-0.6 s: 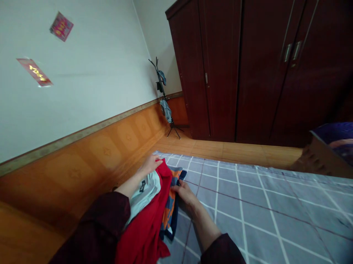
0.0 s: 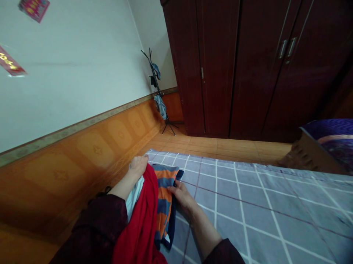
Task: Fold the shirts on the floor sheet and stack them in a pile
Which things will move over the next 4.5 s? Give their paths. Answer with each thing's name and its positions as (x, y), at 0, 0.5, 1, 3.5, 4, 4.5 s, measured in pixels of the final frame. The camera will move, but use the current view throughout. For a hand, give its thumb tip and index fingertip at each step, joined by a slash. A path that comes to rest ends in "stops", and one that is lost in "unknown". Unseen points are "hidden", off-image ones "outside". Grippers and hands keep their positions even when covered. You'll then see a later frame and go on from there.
pale mint shirt: (133, 197) (114, 204) stops
orange and blue striped shirt: (164, 198) (164, 198) (164, 195) (160, 230) (164, 222) (163, 223)
left hand: (153, 162)/(151, 158) (167, 167)/(167, 167) (165, 165)/(165, 168) (164, 170)/(165, 170) (171, 170)/(174, 166) (171, 168)/(171, 167)

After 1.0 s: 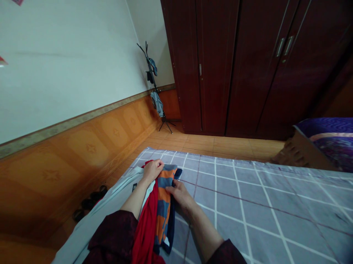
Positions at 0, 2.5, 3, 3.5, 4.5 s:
orange and blue striped shirt: (164, 199) (159, 235) (162, 224) (161, 225) (160, 225)
left hand: (162, 164)/(162, 167) (162, 169)/(163, 169) (169, 169)/(172, 165) (169, 167)/(169, 166) (170, 174)/(171, 178)

